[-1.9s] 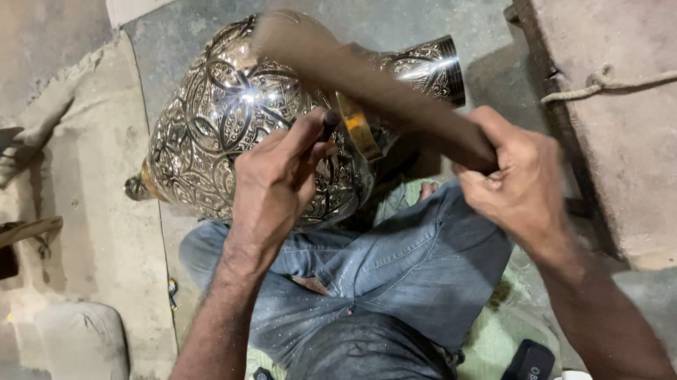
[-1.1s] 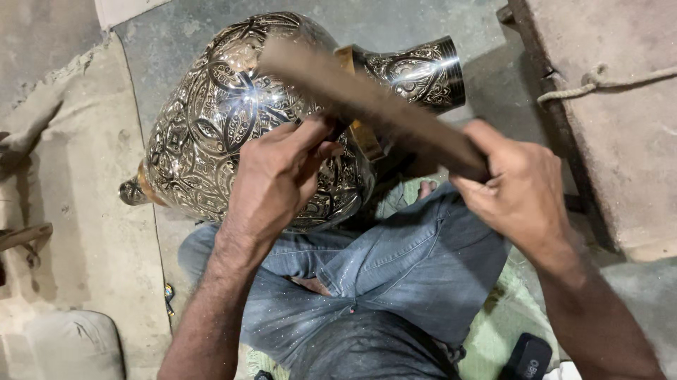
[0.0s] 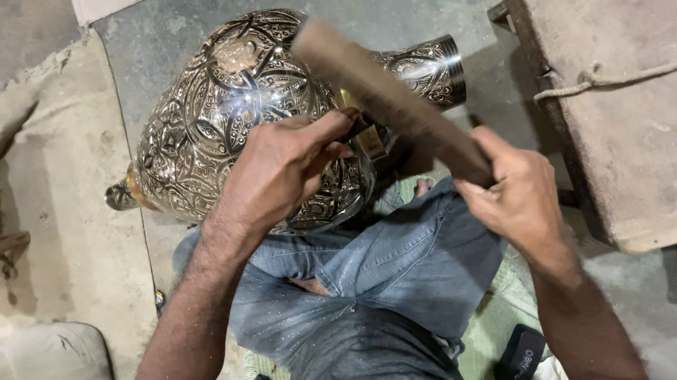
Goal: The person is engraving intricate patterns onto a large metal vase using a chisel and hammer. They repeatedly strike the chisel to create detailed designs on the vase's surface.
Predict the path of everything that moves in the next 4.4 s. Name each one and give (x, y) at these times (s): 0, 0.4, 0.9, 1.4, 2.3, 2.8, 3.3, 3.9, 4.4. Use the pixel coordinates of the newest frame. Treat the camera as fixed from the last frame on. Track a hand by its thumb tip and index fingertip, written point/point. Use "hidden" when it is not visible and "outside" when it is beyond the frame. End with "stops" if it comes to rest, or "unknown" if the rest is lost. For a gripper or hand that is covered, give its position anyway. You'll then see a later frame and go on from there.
wooden mallet stick: (397, 106) (406, 114) (408, 115) (442, 106) (417, 136) (438, 142) (408, 134) (378, 131) (458, 107)
dark metal chisel: (347, 129) (348, 132) (354, 136) (361, 137) (358, 147) (359, 141) (330, 139) (315, 149) (321, 142)
left hand: (340, 143)/(349, 127) (345, 147)/(353, 122) (341, 149)/(357, 128) (340, 151)/(363, 128) (348, 156)/(369, 138) (344, 152)/(357, 135) (324, 154)/(329, 124) (316, 156)/(316, 138) (312, 159)/(318, 127)
right hand: (452, 170)/(454, 157) (454, 170)/(456, 159) (458, 177)/(468, 168) (453, 176)/(463, 172) (452, 197)/(463, 182) (463, 199)/(470, 188) (460, 200)/(465, 182) (467, 159)/(469, 147) (475, 168)/(471, 147)

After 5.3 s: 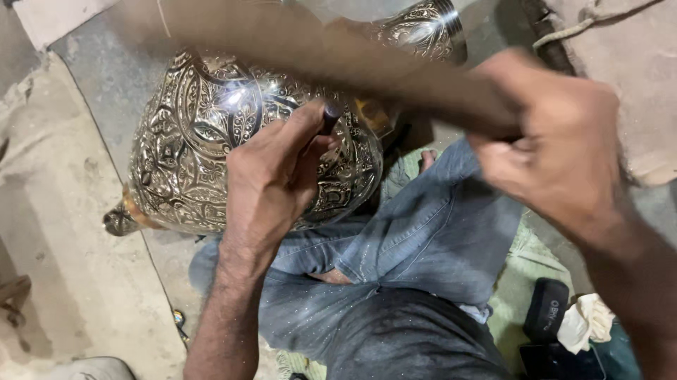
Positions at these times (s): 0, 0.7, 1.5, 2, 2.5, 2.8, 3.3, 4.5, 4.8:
wooden mallet stick: (344, 63) (399, 66) (461, 72) (411, 102) (400, 81) (519, 85) (475, 95) (409, 96) (440, 89)
dark metal chisel: (328, 120) (333, 117) (338, 119) (325, 122) (321, 120) (319, 126) (317, 126) (317, 131) (305, 133)
left hand: (315, 140)/(325, 107) (316, 142)/(328, 111) (328, 139)/(334, 111) (321, 141)/(322, 106) (310, 135)/(316, 106) (311, 143)/(315, 113) (310, 137)/(313, 110) (303, 143)/(309, 114) (302, 140)/(304, 121)
right hand: (481, 124)/(481, 115) (467, 135)/(456, 103) (486, 131)/(494, 122) (478, 156)/(481, 132) (467, 133)/(474, 121) (468, 135)/(470, 109) (451, 137)/(458, 130) (507, 132)/(501, 110) (499, 153)/(507, 125)

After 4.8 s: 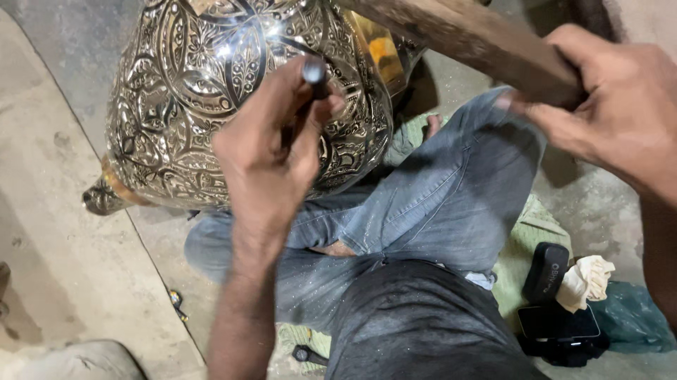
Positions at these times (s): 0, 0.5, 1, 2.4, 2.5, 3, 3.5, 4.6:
wooden mallet stick: (460, 37) (397, 46) (315, 125) (401, 61) (379, 61) (382, 99) (449, 133) (452, 251)
dark metal chisel: (316, 82) (302, 133) hidden (303, 136) (307, 137) (310, 147) (247, 271) (254, 284)
left hand: (313, 92)/(316, 67) (317, 123)/(288, 108) (294, 152)/(292, 155) (322, 134)/(300, 129) (327, 132)/(306, 127) (317, 143)/(305, 136) (260, 258)/(248, 258) (268, 252)/(249, 266)
right hand: (524, 109)/(534, 76) (489, 92)/(497, 55) (476, 113)/(457, 64) (509, 86)/(506, 58) (504, 83)/(502, 56) (501, 94)/(504, 70) (497, 169)/(487, 132) (481, 164)/(487, 149)

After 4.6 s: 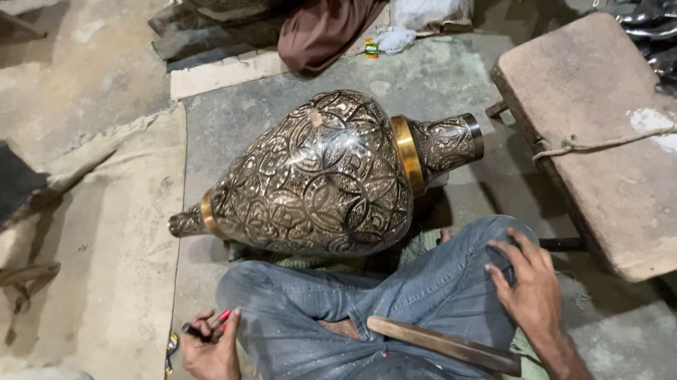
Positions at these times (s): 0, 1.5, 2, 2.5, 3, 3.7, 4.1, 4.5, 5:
dark metal chisel: (203, 335) (304, 364) (305, 345) (326, 348) (325, 357) (341, 354) (320, 369) outside (278, 349)
left hand: (235, 303)/(207, 311) (334, 342)/(314, 353) (333, 315)/(313, 319) (329, 335)/(322, 330) (332, 344)/(323, 338) (340, 331)/(337, 331) (331, 336)/(317, 354) (341, 361)/(324, 368) (328, 319)/(289, 332)
right hand: (483, 265)/(490, 250) (349, 326)/(344, 310) (349, 312)/(343, 298) (348, 313)/(340, 297) (346, 318)/(336, 293) (355, 333)/(343, 312) (354, 325)/(344, 305) (354, 323)/(338, 304) (369, 328)/(348, 312)

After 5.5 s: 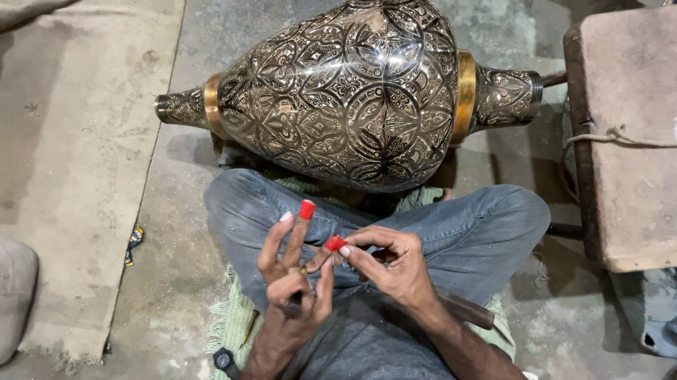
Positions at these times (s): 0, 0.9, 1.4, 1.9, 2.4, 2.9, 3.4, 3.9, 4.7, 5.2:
dark metal chisel: (297, 289) (357, 284) (336, 278) (299, 234) (326, 277) (319, 275) (285, 232) (295, 232) (296, 233) (307, 235)
red tape strip: (335, 244) (374, 230) (364, 232) (373, 237) (375, 245) (369, 243) (350, 240) (354, 238) (355, 238) (363, 239)
left hand: (330, 257)/(299, 269) (360, 251)/(352, 260) (356, 238)/(341, 253) (345, 234)/(317, 232) (354, 252)/(338, 258) (353, 241)/(332, 252) (333, 229)/(298, 227) (343, 233)/(306, 227) (344, 235)/(310, 230) (354, 237)/(320, 232)
right hand: (349, 250)/(345, 243) (381, 236)/(377, 233) (371, 240)/(372, 243) (385, 248)/(388, 255) (384, 248)/(383, 251) (377, 249)/(377, 252) (367, 271)/(363, 259) (365, 254)/(359, 239) (458, 210)/(440, 201) (464, 262)/(476, 247)

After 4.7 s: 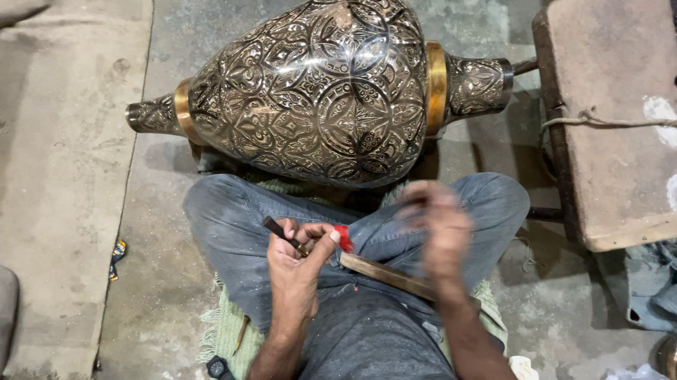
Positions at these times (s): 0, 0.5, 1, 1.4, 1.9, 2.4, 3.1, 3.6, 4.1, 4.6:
dark metal chisel: (285, 236) (295, 237) (299, 240) (292, 232) (298, 237) (301, 226) (274, 273) (278, 232) (295, 234) (276, 237)
red tape strip: (343, 237) (351, 238) (355, 241) (345, 231) (355, 238) (356, 226) (391, 238) (372, 249) (354, 254) (341, 246)
left hand: (331, 235)/(298, 233) (341, 237)/(308, 234) (345, 240)/(311, 237) (333, 231)/(303, 229) (346, 238)/(312, 235) (345, 226)/(313, 222) (295, 283)/(314, 270) (307, 243)/(312, 223) (345, 253)/(309, 243) (329, 246)/(290, 239)
right hand: (440, 203)/(423, 196) (450, 254)/(461, 238) (382, 230)/(374, 226) (504, 241)/(515, 232) (358, 251)/(367, 239) (515, 234)/(521, 226) (393, 247)/(389, 241) (378, 243)/(379, 227) (358, 251)/(356, 234) (366, 246)/(362, 233)

